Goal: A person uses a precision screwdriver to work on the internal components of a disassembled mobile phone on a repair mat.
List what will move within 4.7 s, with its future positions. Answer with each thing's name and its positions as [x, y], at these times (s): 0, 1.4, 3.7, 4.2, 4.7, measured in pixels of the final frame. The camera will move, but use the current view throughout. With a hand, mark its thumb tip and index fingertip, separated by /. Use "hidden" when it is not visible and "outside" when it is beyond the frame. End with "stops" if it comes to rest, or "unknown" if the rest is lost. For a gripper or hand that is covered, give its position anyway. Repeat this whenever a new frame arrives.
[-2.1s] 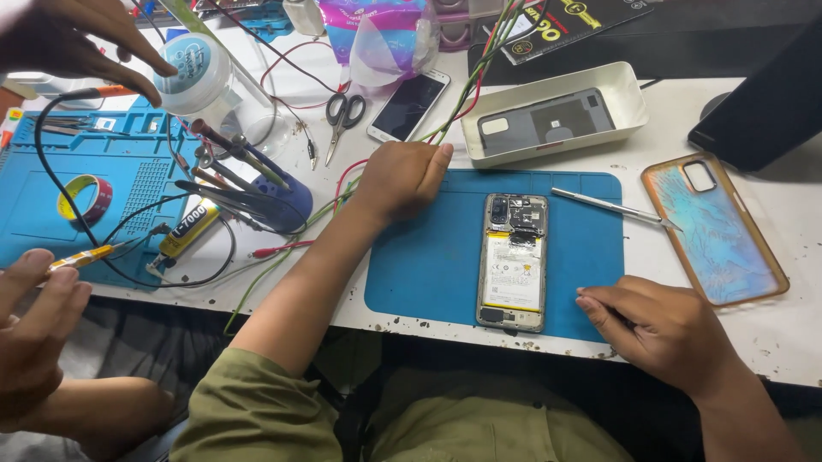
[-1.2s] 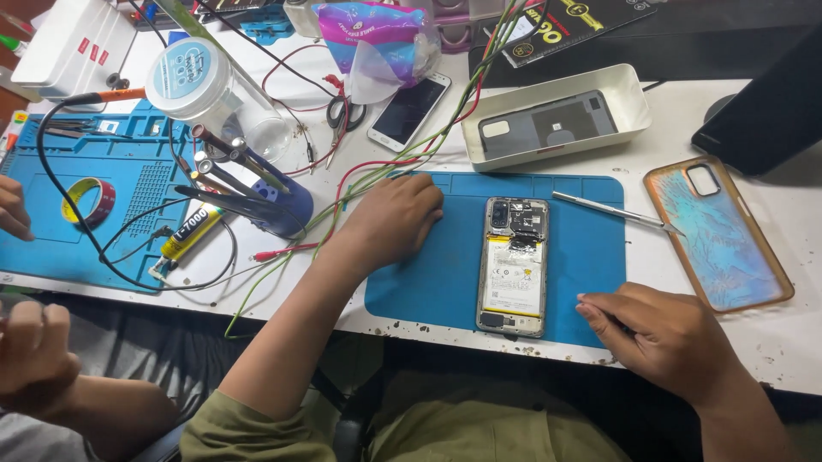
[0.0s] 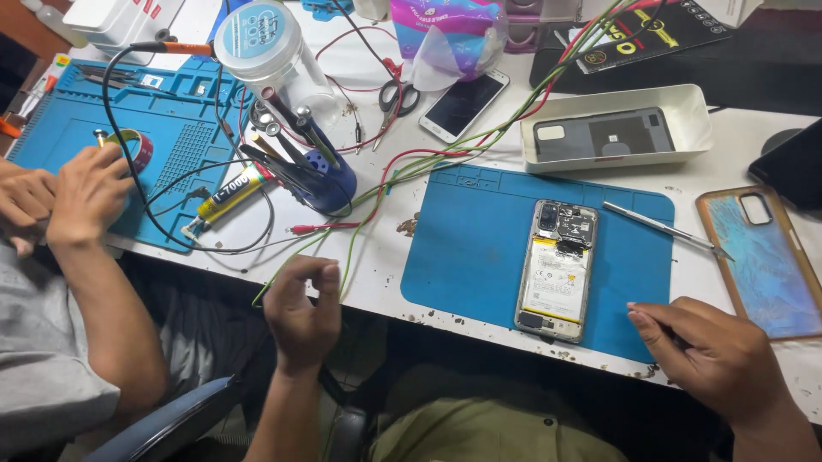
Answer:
gold precision screwdriver: [101, 139] [215, 273] [402, 235] [482, 232] [785, 223]
red and yellow tape roll: [131, 151] [247, 277] hidden outside hidden
left hand: [330, 268]/[332, 269] [206, 260]/[187, 251] [397, 271]/[388, 253] [449, 251]/[452, 236] [458, 181]/[455, 185]

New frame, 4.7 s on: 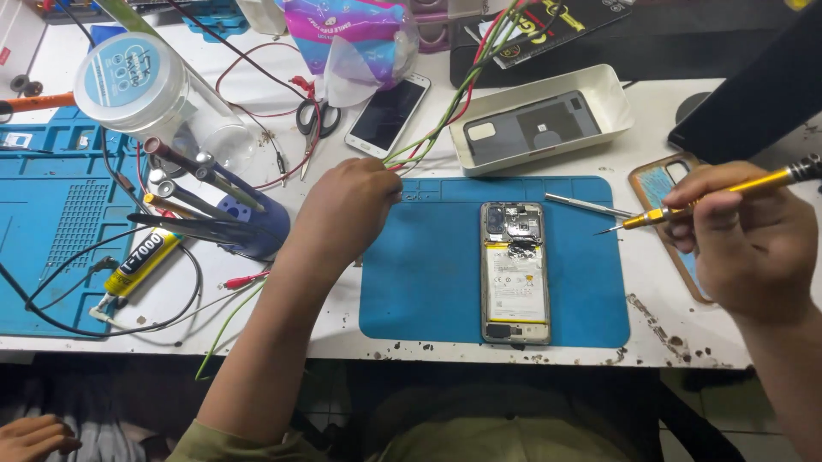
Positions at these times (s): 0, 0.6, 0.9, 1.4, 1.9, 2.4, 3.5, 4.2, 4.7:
gold precision screwdriver: [713, 199] [677, 181] [681, 177] [647, 204] [624, 240] [605, 235] [574, 239] [582, 226] [608, 169]
left hand: [393, 200]/[391, 205] [374, 201]/[382, 217] [394, 201]/[390, 207] [445, 194]/[441, 198] [561, 184]/[558, 192] [555, 181]/[548, 186] [483, 195]/[483, 194] [482, 195]/[482, 194] [486, 208]/[488, 196]
right hand: [712, 198]/[680, 205] [655, 194]/[637, 182] [656, 189]/[639, 179] [627, 221]/[611, 210] [578, 207]/[573, 183] [572, 190]/[573, 170] [578, 203]/[554, 205] [588, 207]/[556, 194] [600, 178]/[602, 169]

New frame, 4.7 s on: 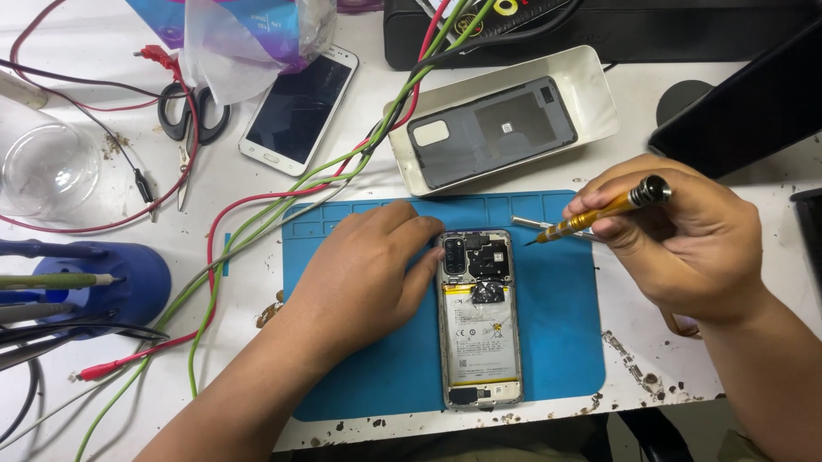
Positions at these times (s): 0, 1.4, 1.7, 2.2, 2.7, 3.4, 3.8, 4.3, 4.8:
gold precision screwdriver: [597, 214] [572, 223] [564, 226] [560, 234] [556, 235] [552, 243] [554, 241] [642, 245] [721, 249]
left hand: [438, 253]/[440, 232] [445, 263]/[445, 232] [444, 263]/[446, 233] [453, 292]/[486, 260] [470, 349]/[472, 326] [469, 359]/[472, 325] [472, 355]/[466, 332] [694, 378]/[693, 383] [617, 362]/[587, 358]
right hand: [587, 227]/[588, 213] [569, 239]/[598, 185] [575, 241]/[581, 199] [571, 253]/[585, 209] [574, 250]/[577, 215] [564, 260]/[562, 231] [575, 245]/[568, 213] unknown

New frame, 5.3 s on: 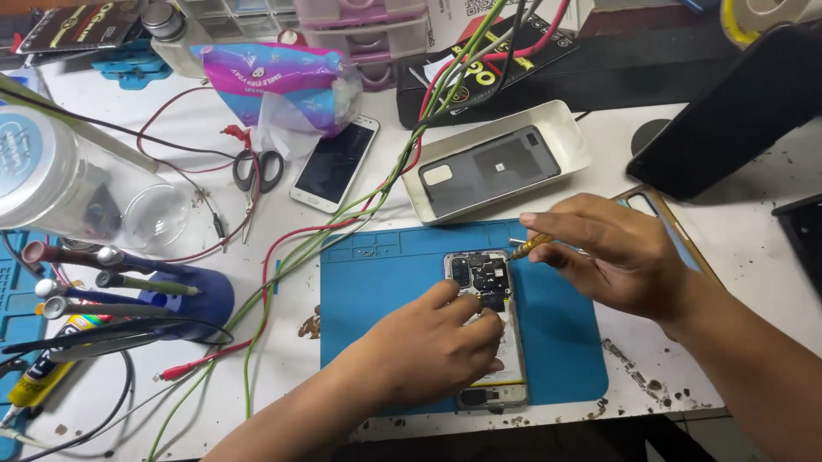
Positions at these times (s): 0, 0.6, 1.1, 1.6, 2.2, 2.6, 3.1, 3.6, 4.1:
gold precision screwdriver: [533, 243] [532, 244] [528, 238] [526, 240] [553, 235] [557, 246] [639, 356] [616, 414] [641, 425]
left hand: [503, 363]/[481, 346] [505, 365]/[481, 346] [505, 371]/[479, 352] [508, 369]/[477, 346] [380, 253]/[368, 264] [382, 247]/[374, 253] [442, 238]/[443, 249] [501, 328]/[494, 348] [514, 328]/[503, 349]
right hand: [535, 252]/[527, 218] [531, 268]/[524, 223] [523, 263]/[520, 211] [527, 259]/[519, 225] [555, 260]/[568, 208] [551, 270]/[566, 228] [717, 376]/[622, 334] [600, 436]/[611, 381] [615, 447]/[698, 449]

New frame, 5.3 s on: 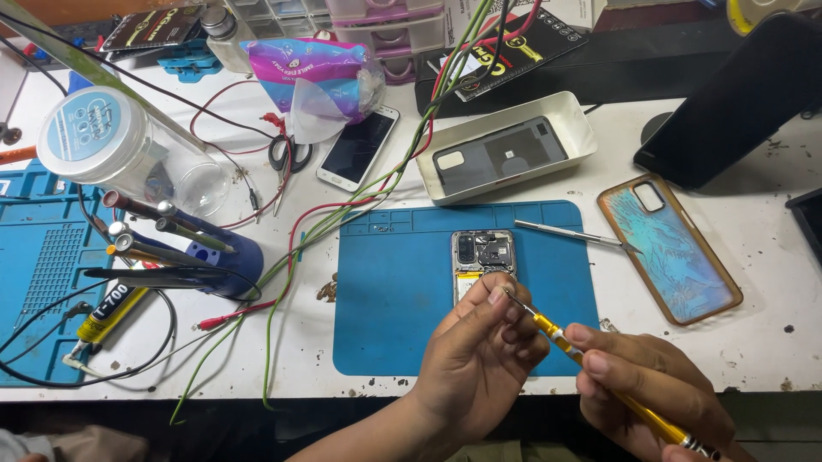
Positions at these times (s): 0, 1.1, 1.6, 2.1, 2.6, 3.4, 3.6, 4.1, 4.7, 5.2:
gold precision screwdriver: [610, 385] [613, 348] [527, 228] [498, 217] [495, 218] [450, 210] [451, 209] [453, 206] [456, 204] [461, 202]
left hand: [507, 292]/[503, 301] [431, 271]/[434, 259] [437, 220]/[437, 220] [430, 224]/[428, 226] [425, 227]/[432, 222] [424, 230]/[432, 224] stops
right hand: [588, 386]/[601, 357] [586, 372]/[679, 372] [518, 249]/[544, 215] [494, 238]/[503, 207] [484, 227]/[488, 201] [445, 211]/[422, 190] [454, 206]/[429, 183] [450, 211]/[415, 176] [451, 215]/[420, 177] [456, 217]/[422, 173]

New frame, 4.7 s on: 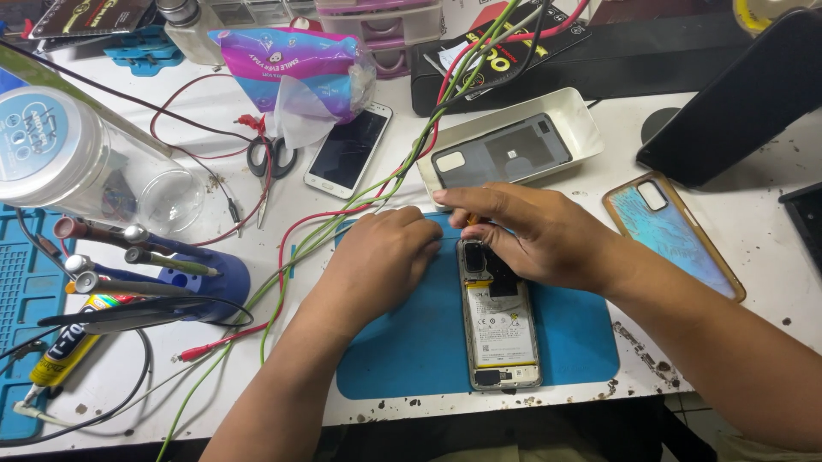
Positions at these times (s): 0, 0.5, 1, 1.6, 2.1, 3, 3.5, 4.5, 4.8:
gold precision screwdriver: [473, 219] [478, 217] [484, 212] [482, 214] [493, 201] [534, 205] [652, 274] [641, 318] [616, 288]
left hand: [429, 244]/[436, 235] [423, 242]/[431, 233] [359, 235]/[360, 222] [372, 240]/[362, 248] [366, 235]/[361, 243] [376, 232]/[371, 245] [374, 228]/[369, 238] [537, 291]/[532, 311] [540, 303]/[546, 319]
right hand: [465, 230]/[434, 192] [471, 232]/[436, 187] [485, 241]/[452, 188] [484, 247]/[438, 200] [471, 241]/[437, 204] [510, 240]/[554, 134] [605, 294]/[754, 230] [588, 321]/[734, 289] [553, 330]/[555, 292]

